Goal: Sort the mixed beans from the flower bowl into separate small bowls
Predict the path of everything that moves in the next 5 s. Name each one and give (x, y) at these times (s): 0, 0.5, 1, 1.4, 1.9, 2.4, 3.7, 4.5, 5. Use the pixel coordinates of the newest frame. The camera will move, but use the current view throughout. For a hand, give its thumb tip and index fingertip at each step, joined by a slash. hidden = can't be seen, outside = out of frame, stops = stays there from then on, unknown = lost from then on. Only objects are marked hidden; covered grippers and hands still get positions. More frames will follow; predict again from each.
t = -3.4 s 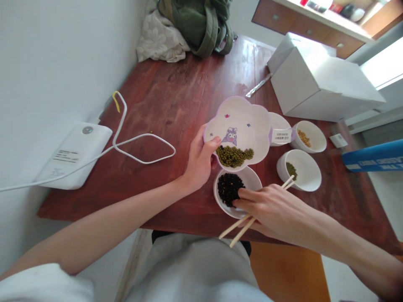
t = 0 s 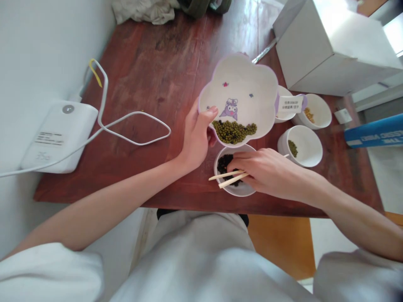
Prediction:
flower-shaped bowl with purple rim: (239, 99) (239, 96) (238, 97) (237, 97) (240, 112) (236, 107) (234, 102) (236, 101) (237, 99)
pair of wooden chopsticks: (251, 169) (242, 170) (242, 169) (242, 168) (285, 141) (289, 150) (247, 169) (246, 173) (244, 171)
left hand: (219, 99)/(210, 119) (218, 103)/(206, 119) (218, 103)/(203, 120) (219, 101)/(210, 116) (224, 109)/(219, 122) (220, 102)/(209, 123) (218, 97)/(215, 114) (221, 92)/(217, 109) (224, 95)/(206, 120)

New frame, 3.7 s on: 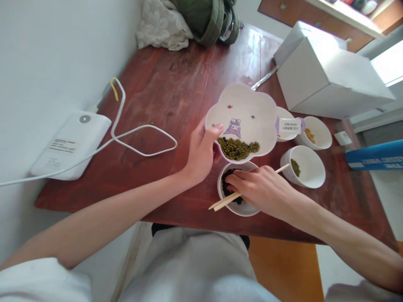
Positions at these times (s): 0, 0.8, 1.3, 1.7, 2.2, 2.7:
flower-shaped bowl with purple rim: (242, 122) (243, 122) (244, 120) (246, 130) (245, 141) (239, 139)
pair of wooden chopsticks: (251, 186) (249, 190) (248, 188) (297, 179) (321, 141) outside
left hand: (228, 117)/(223, 132) (231, 114)/(224, 127) (232, 117)/(214, 136) (230, 122)/(222, 135) (230, 131)/(214, 147) (222, 130)/(216, 143)
right hand: (236, 183)/(232, 187) (239, 183)/(234, 190) (236, 182)/(234, 188) (267, 164)/(259, 169) (280, 130)/(279, 147) (368, 167)/(305, 179)

